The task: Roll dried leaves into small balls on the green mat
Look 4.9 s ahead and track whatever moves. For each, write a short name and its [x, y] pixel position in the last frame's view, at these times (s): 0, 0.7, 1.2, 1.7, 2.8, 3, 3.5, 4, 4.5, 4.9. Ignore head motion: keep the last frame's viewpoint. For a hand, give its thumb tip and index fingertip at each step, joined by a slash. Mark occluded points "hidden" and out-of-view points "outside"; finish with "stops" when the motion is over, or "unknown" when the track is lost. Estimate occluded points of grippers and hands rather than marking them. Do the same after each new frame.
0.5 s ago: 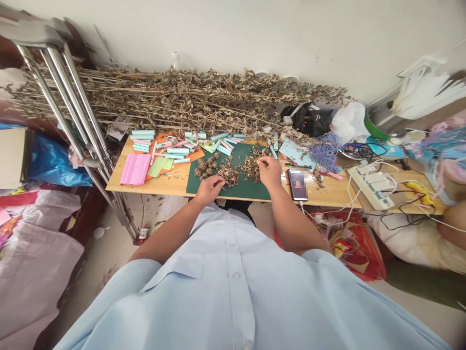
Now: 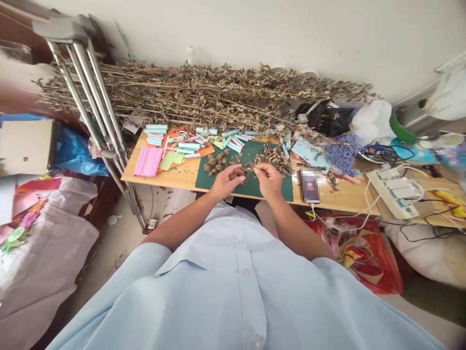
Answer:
dried leaf sprig: [248, 168] [238, 168] [236, 169] [239, 170] [237, 170] [238, 170] [237, 170] [239, 171] stops
left hand: [244, 178]/[242, 168] [238, 170]/[234, 169] [238, 171]/[235, 170] [237, 171]/[232, 170] [238, 172]/[233, 171] [236, 172]/[231, 171] [238, 172]/[233, 171] [238, 173]/[233, 171] [234, 170]/[230, 169] [232, 167]/[235, 165]
right hand: [256, 169]/[256, 168] [245, 168]/[244, 169] [236, 168]/[238, 171] [243, 164]/[244, 165] [240, 167]/[240, 165] [243, 164]/[244, 163] [240, 166]/[240, 169] [242, 163]/[241, 169] [248, 161]/[248, 167] [248, 162]/[249, 168]

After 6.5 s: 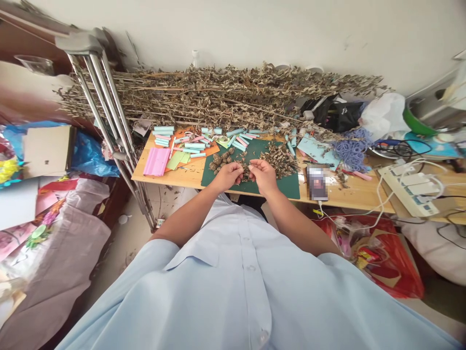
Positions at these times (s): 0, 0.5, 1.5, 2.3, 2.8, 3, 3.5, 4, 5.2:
left hand: [245, 170]/[242, 175] [244, 170]/[241, 173] [242, 163]/[240, 168] [247, 188]/[248, 188] [243, 186]/[245, 186] [235, 176]/[235, 177] [235, 177]/[235, 177] [234, 177]/[233, 177] [231, 177]/[230, 175]
right hand: [249, 165]/[251, 162] [248, 167]/[250, 164] [244, 173]/[247, 168] [251, 170]/[249, 169] [269, 181]/[267, 178] [307, 184]/[304, 179] [327, 190]/[324, 181] [332, 188]/[329, 181] [336, 179]/[329, 175]

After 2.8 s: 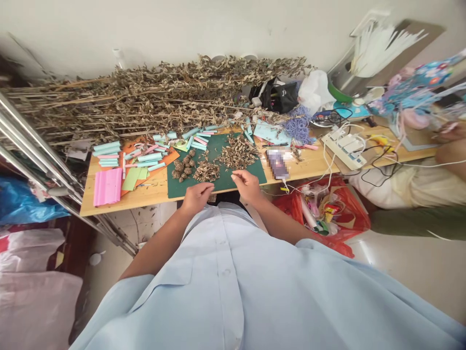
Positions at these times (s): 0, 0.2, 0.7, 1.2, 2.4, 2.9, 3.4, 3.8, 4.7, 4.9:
left hand: [211, 188]/[214, 187] [201, 180]/[203, 180] [202, 181]/[203, 180] [201, 182]/[201, 181] [199, 181]/[197, 180] [199, 182]/[198, 181] [202, 182]/[202, 183] stops
right hand: [234, 176]/[233, 174] [268, 170]/[266, 165] [287, 170]/[283, 162] [290, 167]/[286, 161] [291, 158]/[285, 155] [293, 158]/[288, 154] [295, 157]/[289, 154] [262, 157]/[258, 151] [254, 137]/[253, 136] [253, 134]/[252, 134]

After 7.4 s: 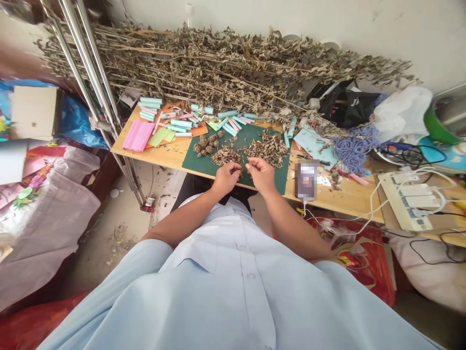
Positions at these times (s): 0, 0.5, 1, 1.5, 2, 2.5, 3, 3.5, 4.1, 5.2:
left hand: [239, 172]/[241, 170] [240, 171]/[241, 169] [240, 173]/[243, 171] [245, 165]/[245, 167] [247, 168]/[243, 171] [246, 170]/[243, 168] [245, 172]/[246, 161] [243, 170]/[245, 165] [242, 166]/[245, 162] [249, 167]/[248, 170]
right hand: [246, 165]/[248, 160] [250, 161]/[251, 159] [249, 160]/[250, 156] [246, 162]/[248, 158] [250, 159]/[252, 155] [244, 185]/[244, 183] [245, 167]/[245, 160] [254, 158]/[256, 156] [255, 158]/[258, 155] [248, 160]/[250, 157]

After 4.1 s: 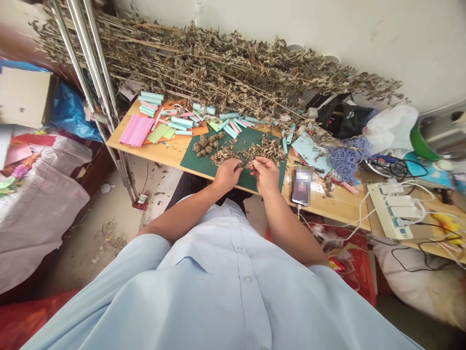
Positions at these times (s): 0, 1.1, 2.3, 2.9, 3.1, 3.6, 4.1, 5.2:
left hand: [240, 168]/[243, 164] [248, 170]/[246, 172] [244, 168]/[241, 172] stops
right hand: [254, 161]/[257, 159] [247, 163]/[249, 160] [246, 163]/[248, 161] [244, 165]/[247, 161] [245, 164]/[248, 160] [241, 168]/[245, 159] [250, 159]/[255, 155] [241, 167]/[244, 160]

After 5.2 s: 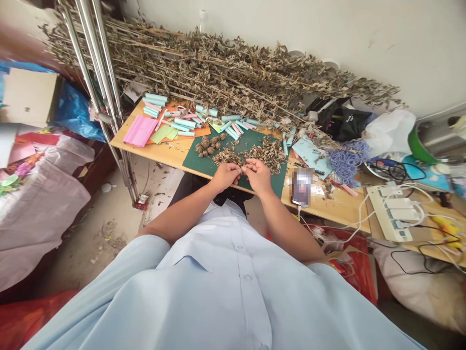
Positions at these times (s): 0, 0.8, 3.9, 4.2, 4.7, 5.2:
left hand: [242, 171]/[241, 175] [244, 170]/[243, 173] [217, 162]/[217, 162] stops
right hand: [242, 167]/[245, 161] [244, 163]/[248, 159] [257, 217]/[252, 215] [296, 204]/[296, 196] [306, 197]/[307, 187] [312, 198]/[315, 188]

